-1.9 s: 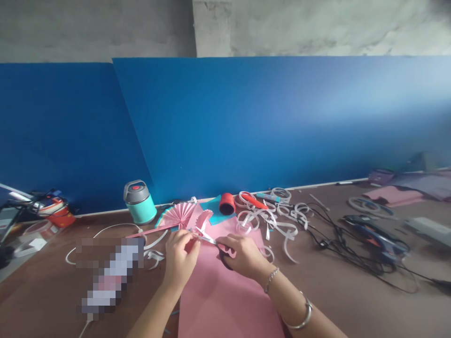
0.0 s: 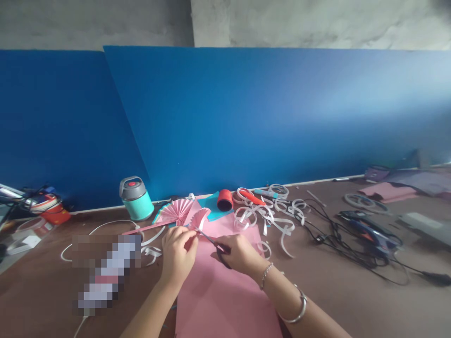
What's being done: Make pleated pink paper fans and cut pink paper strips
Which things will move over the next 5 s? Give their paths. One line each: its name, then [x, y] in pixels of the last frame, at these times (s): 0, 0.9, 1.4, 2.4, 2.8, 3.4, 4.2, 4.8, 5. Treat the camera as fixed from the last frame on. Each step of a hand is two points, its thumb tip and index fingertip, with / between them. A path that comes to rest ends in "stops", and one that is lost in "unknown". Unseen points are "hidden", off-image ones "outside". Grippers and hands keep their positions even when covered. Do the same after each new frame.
pleated pink paper fan with blue and yellow rim: [198, 223] [199, 223] [204, 227] [212, 242] [213, 244] [224, 232] [230, 238] stops
black-handled scissors: [216, 244] [217, 244] [220, 243] [236, 251] [236, 251] [236, 251] hidden hidden hidden
left hand: [196, 235]/[198, 237] [197, 235]/[198, 236] [199, 237]/[201, 239] [205, 236]/[210, 236] [210, 239]/[213, 241] [222, 225]/[220, 234] [225, 228]/[227, 230] stops
right hand: [216, 254]/[218, 254] [214, 254]/[218, 254] [215, 248]/[218, 246] [229, 245]/[223, 237] [219, 241]/[218, 242] [234, 227]/[231, 213] [243, 231]/[236, 231] [237, 235]/[232, 229] [237, 233]/[232, 231]

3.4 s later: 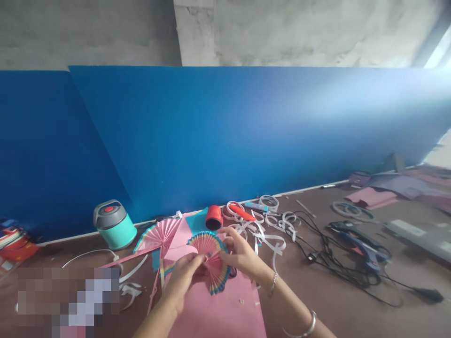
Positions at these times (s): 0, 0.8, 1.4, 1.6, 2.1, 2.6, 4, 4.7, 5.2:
left hand: [208, 253]/[207, 263] [212, 254]/[215, 255] [210, 251]/[215, 255] [210, 252]/[215, 255] [209, 250]/[216, 252] [208, 250]/[215, 253] [220, 265]/[217, 253] [216, 260]/[213, 249] [216, 259]/[214, 252]
right hand: [222, 254]/[218, 237] [232, 255]/[225, 255] [225, 262]/[220, 256] [225, 259]/[220, 256] [224, 265]/[217, 255] [227, 263]/[216, 255] [232, 255]/[225, 256] stops

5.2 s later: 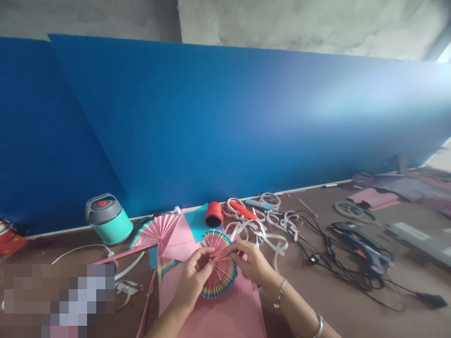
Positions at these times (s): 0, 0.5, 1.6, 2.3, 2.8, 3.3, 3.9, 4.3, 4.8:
left hand: [216, 260]/[215, 251] [222, 262]/[220, 254] [221, 263]/[220, 252] [222, 264]/[218, 252] [222, 261]/[222, 259] [219, 259]/[220, 263] [213, 253]/[216, 256] [213, 254]/[215, 250] [214, 254]/[212, 246]
right hand: [235, 254]/[226, 256] [227, 260]/[221, 260] [228, 261]/[222, 264] [225, 261]/[219, 264] [228, 262]/[219, 265] [232, 258]/[228, 264] [236, 255]/[229, 248] [233, 253]/[228, 254] [234, 252]/[231, 255]

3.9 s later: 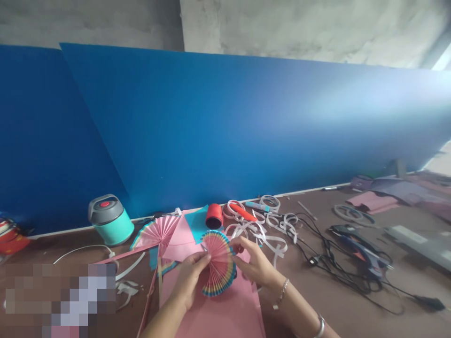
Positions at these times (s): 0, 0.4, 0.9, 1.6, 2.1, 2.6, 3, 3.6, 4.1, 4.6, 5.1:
pleated pink paper fan with blue and yellow rim: [218, 263] [218, 263] [219, 260] [219, 263] [218, 262] [217, 266] [215, 258] [221, 253] [220, 259] stops
left hand: [213, 254]/[216, 257] [213, 255]/[215, 251] [214, 255]/[212, 247] [213, 255]/[215, 252] [211, 257]/[208, 253] [212, 251]/[214, 254] [206, 248]/[208, 255] [214, 259]/[211, 245] [211, 272]/[211, 241] stops
right hand: [236, 256]/[229, 249] [233, 254]/[228, 256] [234, 253]/[230, 257] [234, 255]/[231, 257] [232, 254]/[229, 258] [233, 256]/[228, 259] [234, 253]/[229, 254] [238, 248]/[234, 250] stops

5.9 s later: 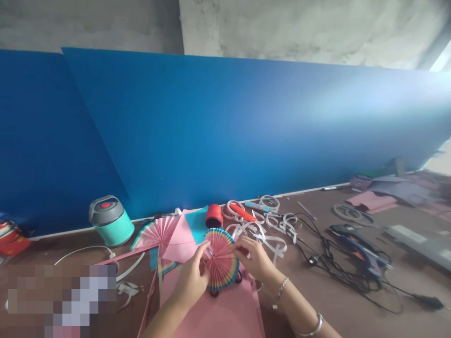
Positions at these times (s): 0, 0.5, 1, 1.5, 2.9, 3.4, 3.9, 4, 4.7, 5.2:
pleated pink paper fan with blue and yellow rim: [221, 258] [220, 261] [219, 260] [220, 262] [222, 269] [222, 269] [222, 268] [222, 267] [222, 267] [222, 263]
left hand: [205, 267]/[210, 244] [210, 269]/[211, 244] [209, 265]/[208, 240] [208, 266]/[209, 245] [211, 265]/[213, 262] [210, 267]/[213, 267] [209, 265]/[213, 268] [209, 265]/[212, 269] [212, 266]/[215, 267] [212, 268]/[216, 262]

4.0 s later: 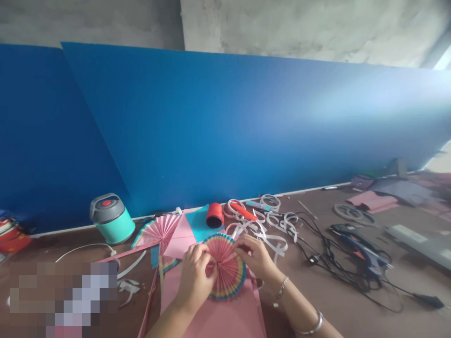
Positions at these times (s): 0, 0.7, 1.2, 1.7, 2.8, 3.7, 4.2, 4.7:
pleated pink paper fan with blue and yellow rim: [223, 266] [223, 266] [223, 261] [223, 262] [219, 258] [220, 259] [219, 265] [217, 246]
left hand: [210, 263]/[213, 267] [213, 265]/[216, 265] [213, 267]/[217, 260] [213, 266]/[220, 258] [205, 257]/[211, 251] [207, 259]/[213, 253] [206, 245]/[203, 236] [206, 245]/[206, 244]
right hand: [237, 249]/[232, 251] [237, 246]/[234, 249] [238, 246]/[234, 248] [239, 245]/[235, 248] [237, 245]/[232, 246] [238, 245]/[232, 247] [238, 246]/[233, 250] [238, 246]/[234, 230]

